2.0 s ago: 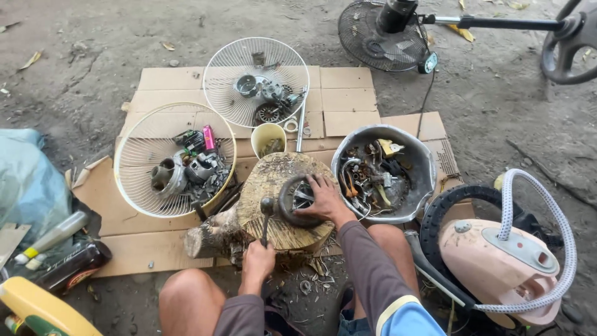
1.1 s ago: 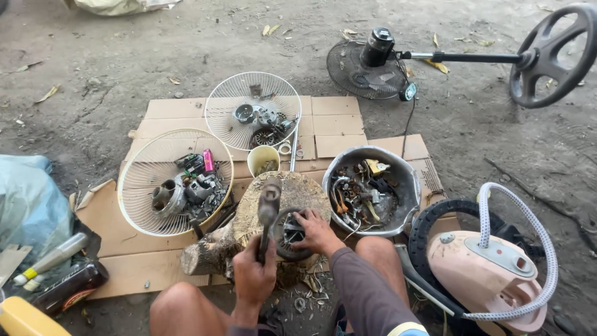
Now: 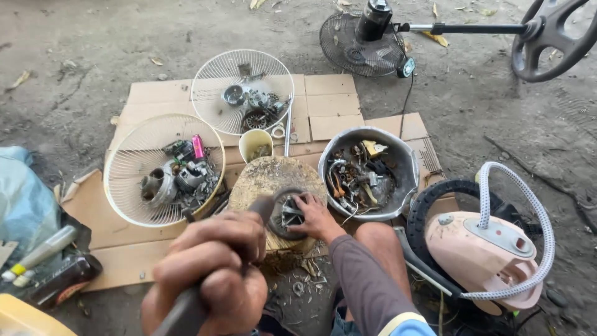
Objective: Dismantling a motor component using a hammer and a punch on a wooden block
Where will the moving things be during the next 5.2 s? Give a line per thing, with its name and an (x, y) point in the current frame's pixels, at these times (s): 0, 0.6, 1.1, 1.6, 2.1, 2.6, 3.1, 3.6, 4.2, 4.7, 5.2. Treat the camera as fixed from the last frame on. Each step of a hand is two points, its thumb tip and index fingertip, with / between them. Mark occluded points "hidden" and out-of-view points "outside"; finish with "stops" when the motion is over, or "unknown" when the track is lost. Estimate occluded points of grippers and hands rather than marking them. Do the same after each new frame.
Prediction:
ball-peen hammer: (219, 266) (253, 211) (271, 217) (252, 235) (264, 218) (256, 215) (235, 224) (260, 220) (251, 241) (255, 250) (254, 239)
small metal motor component: (292, 212) (292, 209) (291, 207) (289, 204) (290, 203) (290, 207) (293, 202) (296, 200) (296, 201) (293, 208) (297, 207)
dark round iron weight plate: (289, 214) (289, 214) (289, 214) (289, 214) (289, 214) (289, 214) (289, 214) (289, 214) (289, 214) (275, 213) (272, 212)
left hand: (229, 258)/(228, 258) (268, 233)/(270, 239) (274, 230)/(275, 228) (258, 253)/(262, 264) (273, 239)/(273, 243) (270, 218)/(276, 232) (271, 222)/(270, 216) (266, 238)/(268, 241) (261, 260)/(266, 267) (265, 261)/(273, 265) (265, 248)/(269, 249)
right hand: (290, 228)/(293, 193) (290, 227)/(292, 193) (286, 226)/(291, 192) (288, 221)/(293, 187) (288, 223)/(294, 187) (288, 222)/(293, 189) (290, 223)/(294, 187) (291, 218)/(295, 184) (285, 198)/(307, 173) (279, 212)/(287, 185) (297, 227)/(296, 191)

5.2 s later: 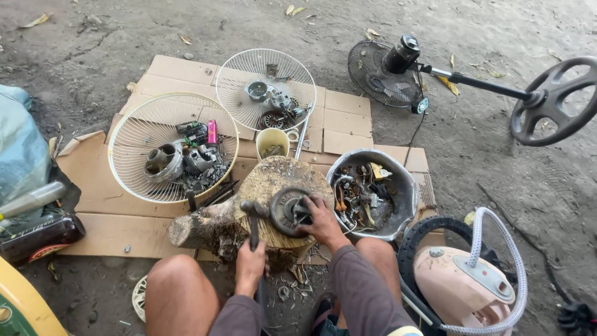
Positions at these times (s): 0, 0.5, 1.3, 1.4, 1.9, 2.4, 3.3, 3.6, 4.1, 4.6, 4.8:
ball-peen hammer: (254, 233) (281, 225) (273, 224) (279, 212) (283, 215) (270, 210) (260, 282) (272, 221) (255, 226) (306, 240) (299, 209)
left hand: (264, 245)/(266, 247) (282, 238)/(281, 235) (280, 239)/(280, 241) (285, 234)/(285, 233) (280, 227)/(284, 224) (289, 221)/(290, 217) (289, 228)/(288, 223) (275, 239)/(273, 235) (259, 244)/(261, 249) (316, 223)/(313, 213) (298, 223)/(302, 220)

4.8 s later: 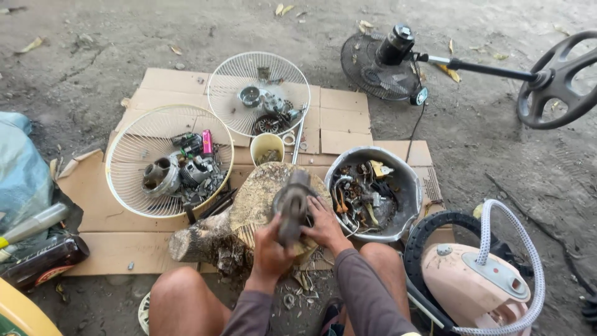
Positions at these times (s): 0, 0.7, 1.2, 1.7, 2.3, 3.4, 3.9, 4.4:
ball-peen hammer: (293, 213) (295, 206) (257, 230) (260, 230) (262, 234) (270, 227) (262, 233) (253, 239)
small metal motor component: hidden hidden (303, 204) (304, 205) (305, 210) (305, 211) (311, 201) (300, 219)
dark round iron weight plate: (293, 206) (293, 206) (293, 206) (293, 206) (293, 206) (293, 206) (293, 206) (285, 230)
left hand: (292, 227)/(297, 224) (294, 220)/(296, 224) (259, 250)/(263, 259) (262, 251)/(265, 256) (264, 246)/(266, 252) (270, 245)/(269, 249) (264, 253)/(269, 261) (260, 249)/(266, 258)
right hand: (296, 228)/(306, 197) (296, 224)/(307, 193) (297, 226)/(309, 192) (298, 224)/(310, 192) (299, 222)/(310, 189) (295, 227)/(306, 196) (301, 217)/(317, 180) (296, 236)/(298, 204)

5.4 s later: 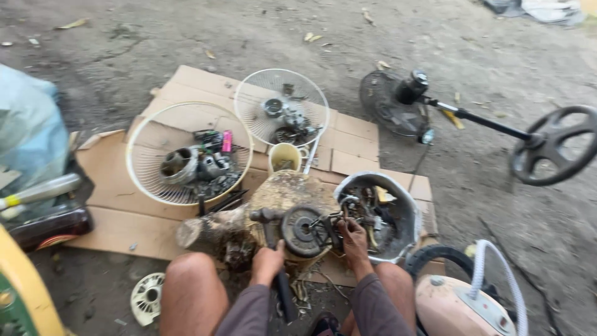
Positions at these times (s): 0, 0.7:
ball-peen hammer: (273, 245) (288, 260)
small metal motor component: (341, 222) (314, 230)
left hand: (281, 245)/(279, 262) (285, 247)/(282, 247)
right hand: (341, 223)/(337, 222) (312, 233)/(313, 227)

